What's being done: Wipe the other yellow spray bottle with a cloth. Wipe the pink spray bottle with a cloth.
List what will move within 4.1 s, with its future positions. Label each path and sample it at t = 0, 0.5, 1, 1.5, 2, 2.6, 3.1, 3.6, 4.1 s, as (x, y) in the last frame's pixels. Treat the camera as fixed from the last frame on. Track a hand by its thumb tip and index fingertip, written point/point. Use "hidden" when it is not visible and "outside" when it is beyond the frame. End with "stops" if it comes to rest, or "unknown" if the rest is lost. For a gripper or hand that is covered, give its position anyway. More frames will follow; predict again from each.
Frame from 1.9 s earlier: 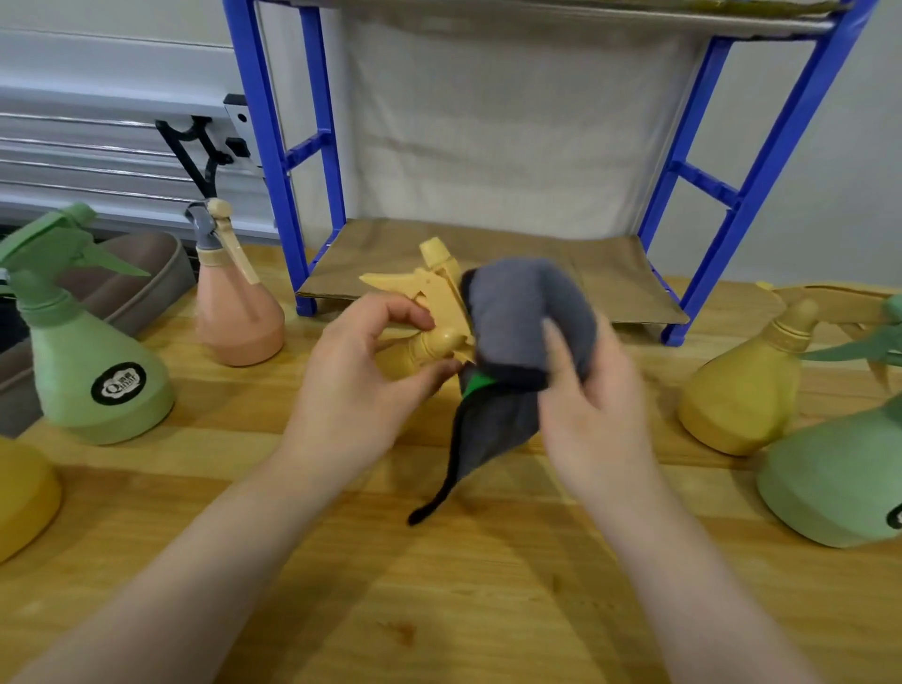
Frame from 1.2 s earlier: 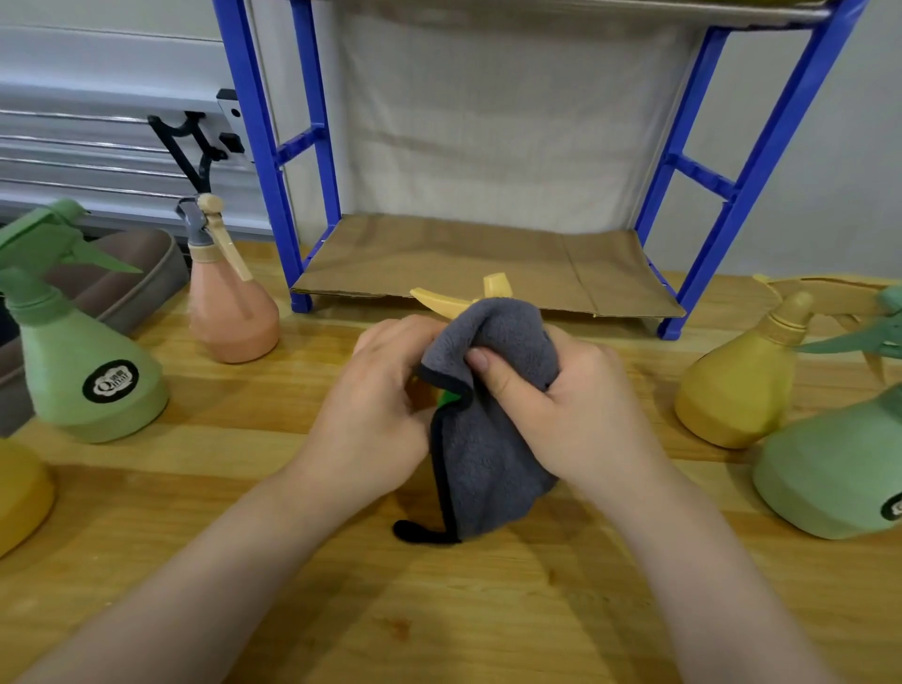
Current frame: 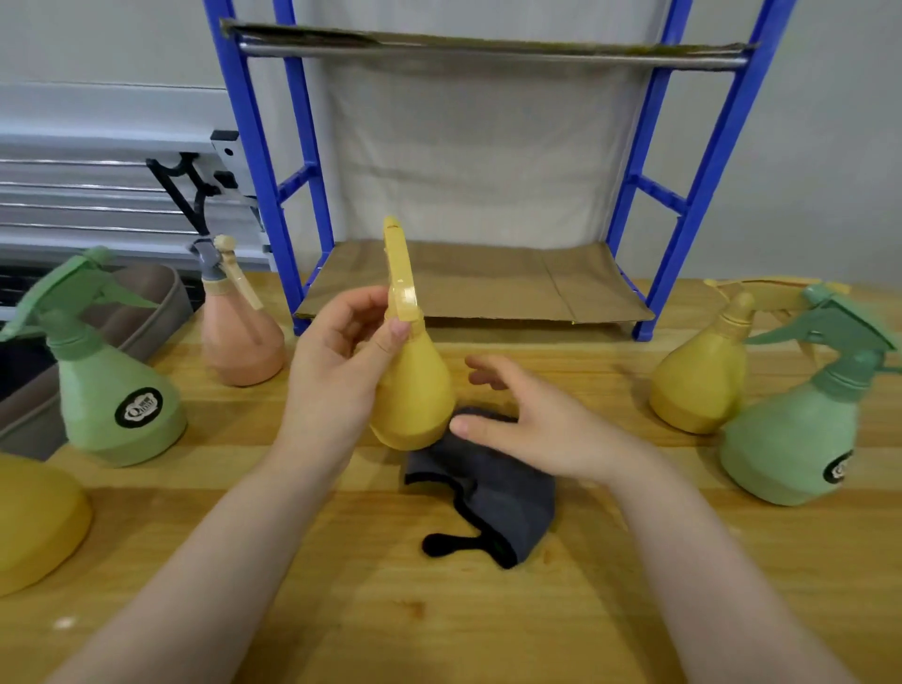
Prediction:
yellow spray bottle: (411, 381) (573, 363) (866, 545) outside outside outside hidden hidden hidden
gray and green cloth: (489, 484) (489, 484) (489, 484) (489, 484) (489, 484) (489, 484) (416, 450) (404, 449) (419, 448)
pink spray bottle: (238, 333) (238, 333) (238, 333) (238, 333) (238, 333) (238, 333) (238, 333) (235, 289) (314, 328)
left hand: (403, 317)/(400, 294) (585, 292)/(583, 260) outside outside (868, 510)/(891, 481) (577, 436)/(599, 420) (291, 411)/(245, 354) (269, 312)/(184, 278) (321, 322)/(292, 293)
right hand: (448, 425)/(462, 355) (555, 422)/(587, 329) (821, 590)/(864, 498) outside outside (624, 462)/(610, 454) (423, 461)/(427, 385) (421, 433)/(413, 415) (428, 427)/(421, 413)

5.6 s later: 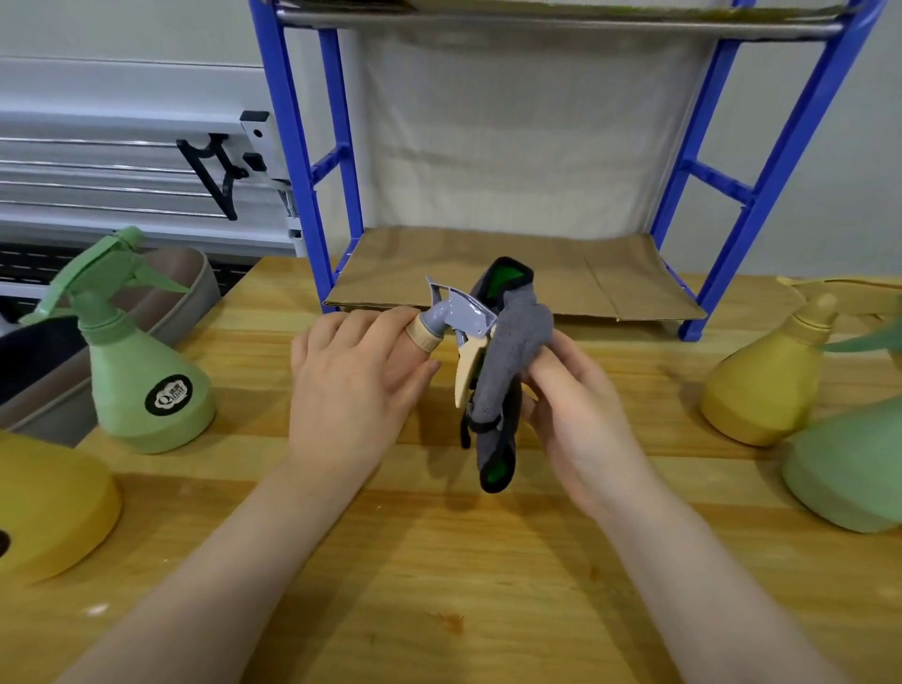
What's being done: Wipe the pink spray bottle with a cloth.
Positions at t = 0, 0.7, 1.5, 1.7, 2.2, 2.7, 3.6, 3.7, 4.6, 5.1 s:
gray and green cloth: (505, 360) (573, 339) (473, 387) (472, 370) (492, 377) (505, 383) (504, 459) (510, 442) (473, 402) (473, 387)
pink spray bottle: (409, 355) (417, 425) (439, 351) (430, 352) (440, 355) (477, 443) (446, 365) (452, 358) (450, 358) (422, 346)
left hand: (433, 360)/(411, 317) (443, 356)/(445, 358) (452, 346)/(444, 311) (407, 312)/(406, 288) (408, 316)/(408, 297) (466, 379)/(482, 353) (389, 303)/(416, 289) (388, 298)/(411, 296) (459, 366)/(472, 332) (374, 292)/(384, 276)
right hand: (508, 344)/(494, 328) (601, 304)/(564, 295) (441, 406)/(470, 319) (442, 402)/(478, 306) (458, 405)/(484, 332) (473, 377)/(469, 383) (510, 344)/(462, 360) (508, 346)/(474, 344) (444, 422)/(472, 379) (433, 421)/(472, 329)

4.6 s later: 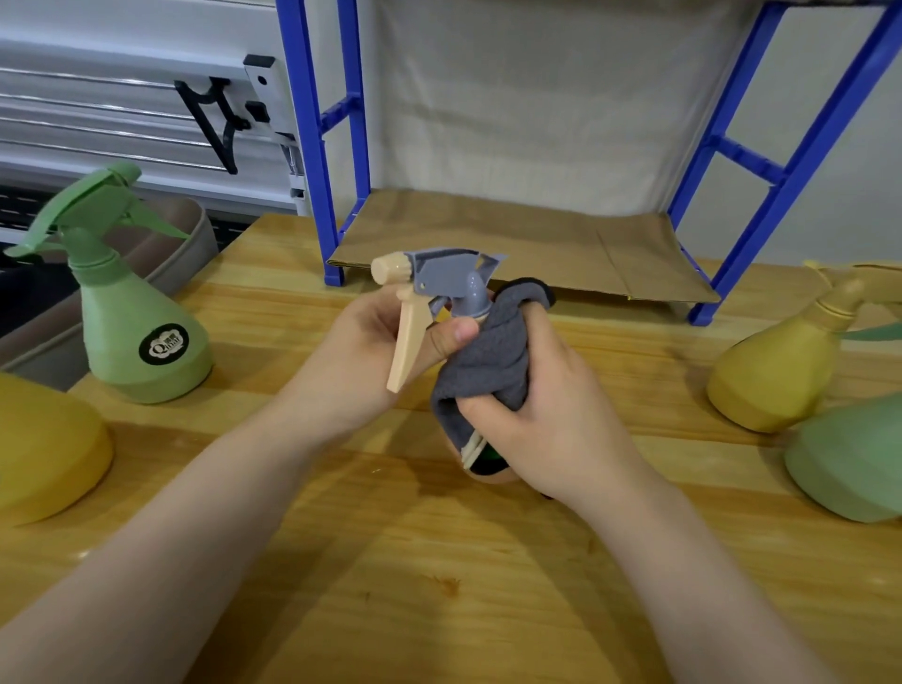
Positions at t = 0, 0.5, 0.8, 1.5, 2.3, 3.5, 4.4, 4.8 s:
gray and green cloth: (489, 364) (492, 347) (514, 336) (478, 362) (481, 374) (491, 356) (475, 379) (466, 388)
pink spray bottle: (462, 322) (432, 307) (427, 290) (416, 309) (462, 327) (412, 303) (467, 338) (437, 354)
left hand: (473, 328)/(488, 294) (386, 246)/(397, 230) (352, 230)/(378, 210) (363, 243)/(406, 246) (477, 302)/(489, 296) (332, 220)/(391, 245) (468, 303)/(487, 321) (442, 297)/(472, 287)
right hand: (453, 386)/(484, 344) (443, 383)/(488, 291) (467, 359)/(508, 269) (419, 405)/(476, 320) (460, 365)/(453, 348) (450, 366)/(479, 312) (450, 369)/(452, 340) (435, 388)/(453, 352)

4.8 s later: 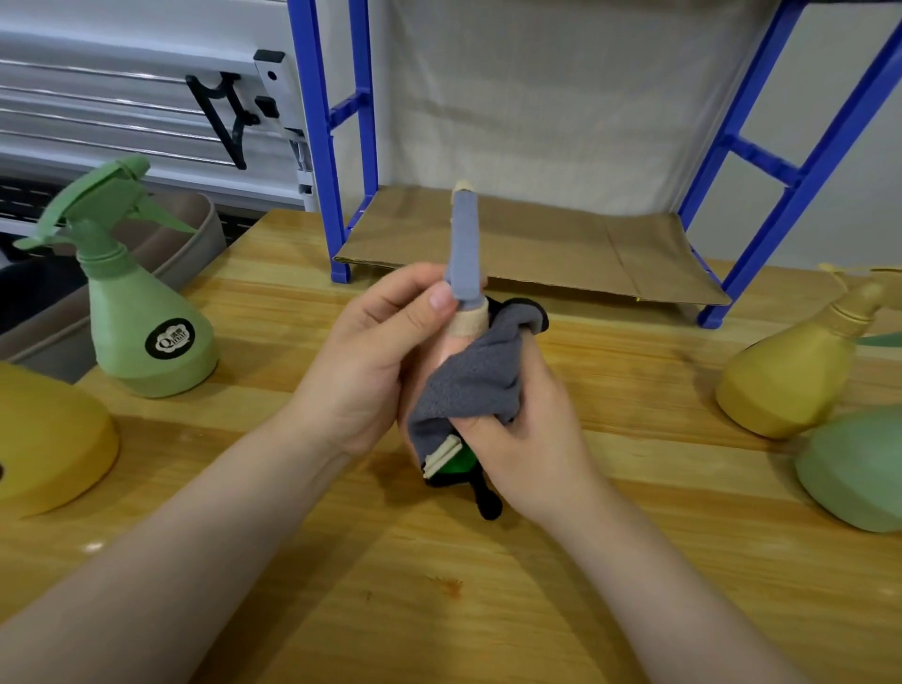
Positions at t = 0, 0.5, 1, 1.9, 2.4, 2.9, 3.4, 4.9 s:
gray and green cloth: (472, 388) (472, 382) (487, 364) (475, 389) (468, 391) (472, 466) (483, 431) (558, 322)
pink spray bottle: (443, 353) (400, 325) (425, 302) (434, 368) (390, 338) (398, 344) (402, 345) (403, 380)
left hand: (449, 296)/(479, 285) (331, 225)/(379, 220) (367, 237)/(398, 238) (438, 292)/(478, 278) (336, 246)/(366, 241) (340, 221)/(375, 237) (368, 238)/(391, 253) (421, 269)/(451, 284)
right hand: (441, 387)/(459, 351) (421, 403)/(459, 328) (433, 403)/(487, 330) (444, 409)/(459, 363) (439, 413)/(452, 370) (477, 349)/(410, 382) (477, 354)/(464, 366) (542, 305)/(546, 292)

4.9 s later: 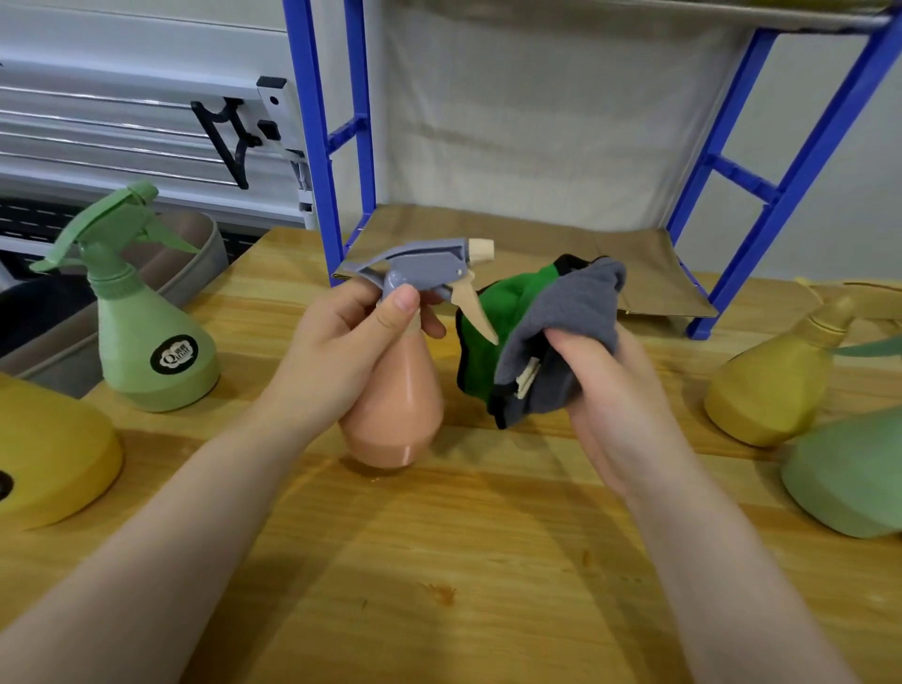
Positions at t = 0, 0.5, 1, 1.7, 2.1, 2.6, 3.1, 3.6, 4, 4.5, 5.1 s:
gray and green cloth: (543, 336) (543, 351) (533, 351) (549, 356) (576, 330) (564, 335) (521, 356) (526, 355) (511, 368) (501, 385) (503, 407)
pink spray bottle: (397, 392) (438, 466) (429, 447) (448, 461) (447, 442) (427, 397) (521, 305) (505, 307) (456, 349) (450, 337) (449, 333)
left hand: (413, 287)/(442, 300) (491, 352)/(515, 359) (485, 337)/(500, 339) (497, 352)/(511, 366) (473, 359)/(483, 380) (471, 344)/(456, 310) (478, 362)/(462, 365) (474, 384)/(461, 370) (468, 352)/(466, 326) (465, 347)/(456, 312) (465, 351)/(460, 311)
right hand: (527, 320)/(531, 308) (503, 350)/(518, 335) (488, 351)/(505, 302) (557, 319)/(519, 344) (568, 328)/(561, 359) (571, 291)/(563, 307) (493, 341)/(508, 320) (501, 343)/(518, 358) (492, 361)/(497, 352) (473, 380)/(474, 363) (479, 380)/(478, 354)

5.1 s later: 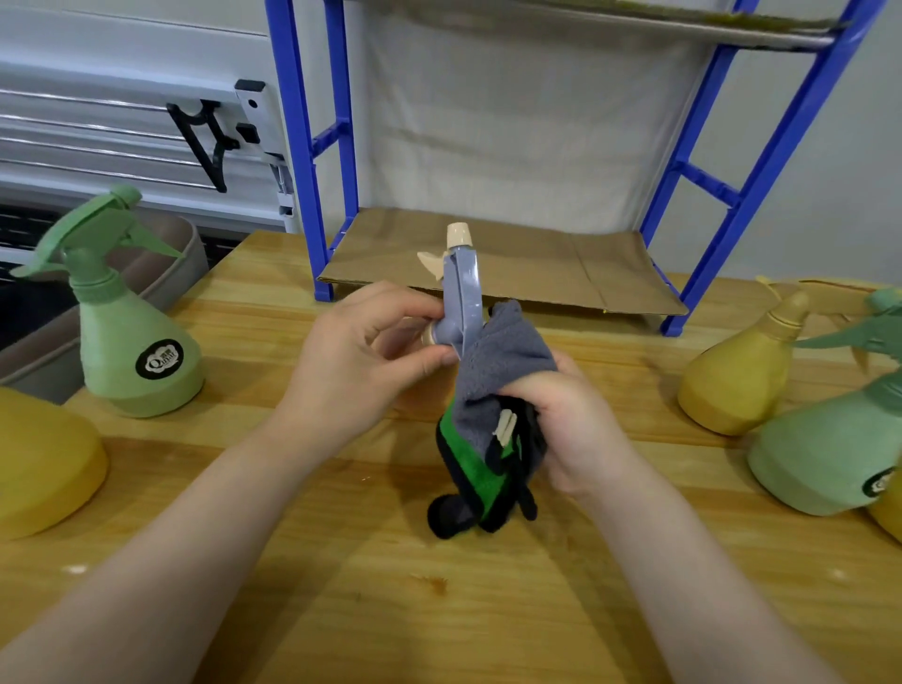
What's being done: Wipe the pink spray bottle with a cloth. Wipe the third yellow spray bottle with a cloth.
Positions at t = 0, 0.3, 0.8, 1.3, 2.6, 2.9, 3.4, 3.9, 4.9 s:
gray and green cloth: (490, 402) (493, 414) (501, 474) stops
pink spray bottle: (434, 334) (414, 335) (425, 347) (612, 380) (702, 421) stops
yellow spray bottle with black label: (44, 460) (44, 460) (44, 460) (44, 460) (44, 460) (44, 460) (44, 460) (6, 446) (483, 337)
left hand: (453, 350)/(448, 311) (439, 334)/(437, 300) (444, 273)/(444, 246) (684, 319)/(685, 293) (596, 374)/(602, 348) (348, 378)/(350, 334) outside (37, 494)/outside (460, 292)/(456, 266)
right hand: (467, 377)/(465, 352) (473, 417)/(486, 427) (507, 451)/(501, 383) (655, 430)/(685, 374) (633, 486)/(634, 444) (434, 468)/(430, 416) (97, 481)/(121, 401) (24, 521)/(75, 407) (476, 365)/(494, 310)

